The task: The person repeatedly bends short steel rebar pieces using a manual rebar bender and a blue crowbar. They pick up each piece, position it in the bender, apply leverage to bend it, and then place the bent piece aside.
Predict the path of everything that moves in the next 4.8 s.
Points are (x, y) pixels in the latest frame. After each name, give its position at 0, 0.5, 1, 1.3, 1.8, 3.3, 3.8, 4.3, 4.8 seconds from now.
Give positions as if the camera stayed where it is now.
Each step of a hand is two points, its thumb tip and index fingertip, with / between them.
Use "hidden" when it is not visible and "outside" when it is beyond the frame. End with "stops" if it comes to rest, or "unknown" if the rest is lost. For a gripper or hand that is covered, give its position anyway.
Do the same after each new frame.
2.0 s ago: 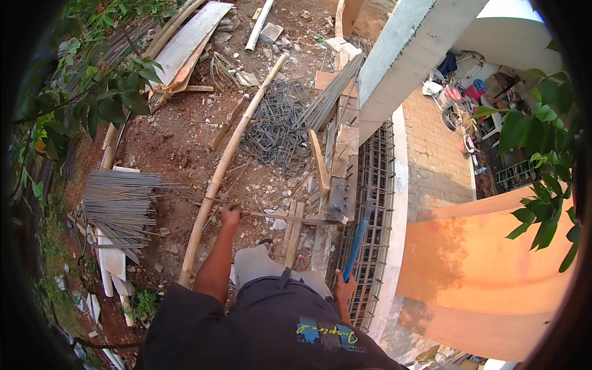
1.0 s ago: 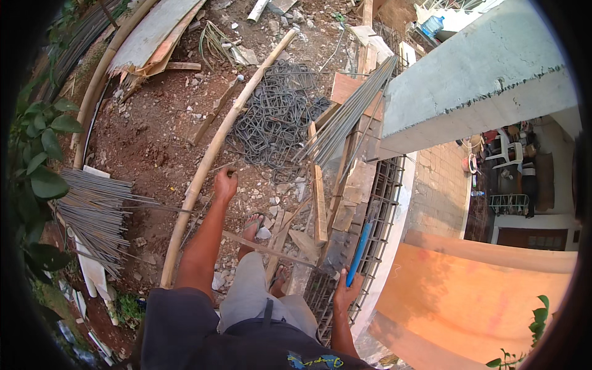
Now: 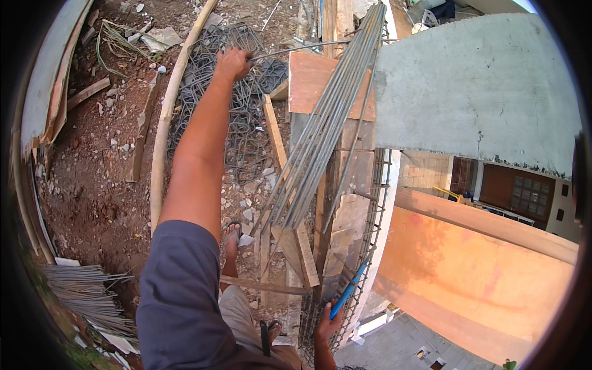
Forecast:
blue crowbar: (349, 290) (347, 284) (345, 266) (353, 261) (371, 294) (328, 310) (325, 311) (341, 314) (337, 312)
short steel rebar piece: (298, 48) (230, 109) (178, 220) (179, 270) (246, 367) (330, 300) (325, 288) (332, 300) (332, 297)
left hand: (250, 62)/(248, 51) (187, 154)/(184, 151) (192, 274)/(185, 270) (199, 300)/(202, 300) (251, 354)/(255, 353) (317, 316)/(316, 313) (313, 319)/(312, 317) (321, 320)/(320, 319) (320, 318)/(320, 317)
right hand: (330, 305)/(334, 301) (329, 302)/(332, 299) (331, 293)/(336, 287) (333, 285)/(335, 278) (359, 313)/(360, 308) (317, 320)/(316, 315) (317, 323)/(315, 318) (332, 321)/(330, 317) (329, 321)/(326, 318)

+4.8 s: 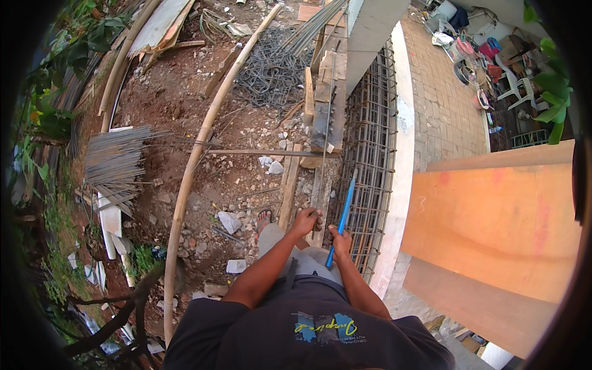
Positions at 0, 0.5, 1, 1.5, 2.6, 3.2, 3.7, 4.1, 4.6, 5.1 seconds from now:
blue crowbar: (343, 217) (341, 217) (354, 183) (366, 166) (316, 187) (317, 186) (305, 189) (284, 182) (302, 192) (389, 164)
short steel rebar piece: (327, 143) (326, 143) (324, 142) (321, 146) (329, 144) (325, 142) (322, 143) (322, 148) (326, 135) (354, 101)
left hand: (319, 211)/(321, 216) (317, 211)/(320, 216) (315, 211)/(318, 216) (313, 212)/(317, 219) (260, 172)/(254, 180) (258, 168)/(247, 176) (253, 164)/(242, 171) (250, 132)/(241, 133) (272, 139)/(265, 133) (231, 99)/(219, 99)
right hand: (331, 227)/(330, 227) (330, 227)/(329, 226) (363, 204)/(368, 214) (376, 173)/(389, 183) (312, 210)/(311, 224) (311, 210)/(310, 222) (298, 208)/(293, 220) (263, 196)/(254, 206) (281, 207)/(280, 216) (357, 174)/(366, 168)

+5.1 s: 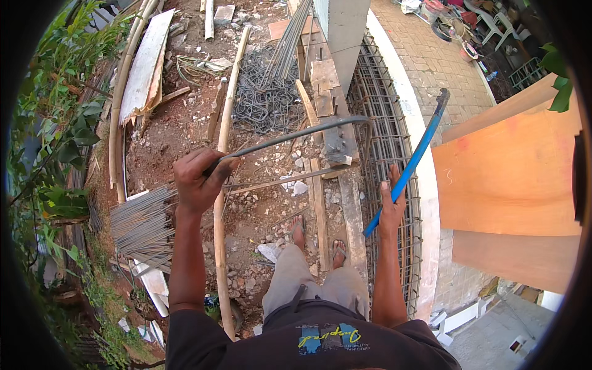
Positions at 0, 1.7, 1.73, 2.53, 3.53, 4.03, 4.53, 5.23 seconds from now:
blue crowbar: (412, 164) (384, 182) (384, 181) (378, 183) (352, 201) (343, 206) (332, 215) (329, 211)
short steel rebar piece: (363, 120) (338, 141) (339, 142) (339, 142) (336, 140) (337, 140) (341, 141) (339, 134)
left hand: (240, 160)/(228, 160) (283, 140)/(267, 140) (284, 140)/(267, 140) (283, 138)/(267, 141) (280, 138)/(264, 137) (300, 143)/(295, 127) (312, 171)/(305, 133) (305, 157)/(310, 141)
right hand: (385, 184)/(391, 173) (400, 191)/(409, 196) (401, 189)/(410, 195) (402, 200)/(414, 212) (366, 233)/(370, 244) (355, 240)/(357, 255) (322, 246)/(320, 260) (300, 234)/(290, 248)

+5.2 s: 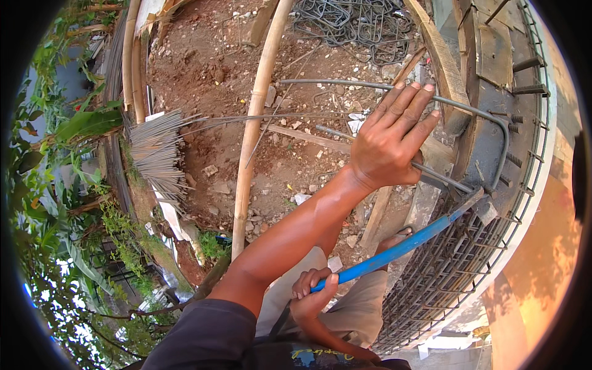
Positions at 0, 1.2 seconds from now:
blue crowbar: (400, 249) (454, 291)
short steel rebar piece: (505, 150) (470, 39)
left hand: (409, 148)/(435, 119) (436, 110)/(446, 120)
right hand: (337, 272)/(314, 283) (395, 319)/(383, 332)

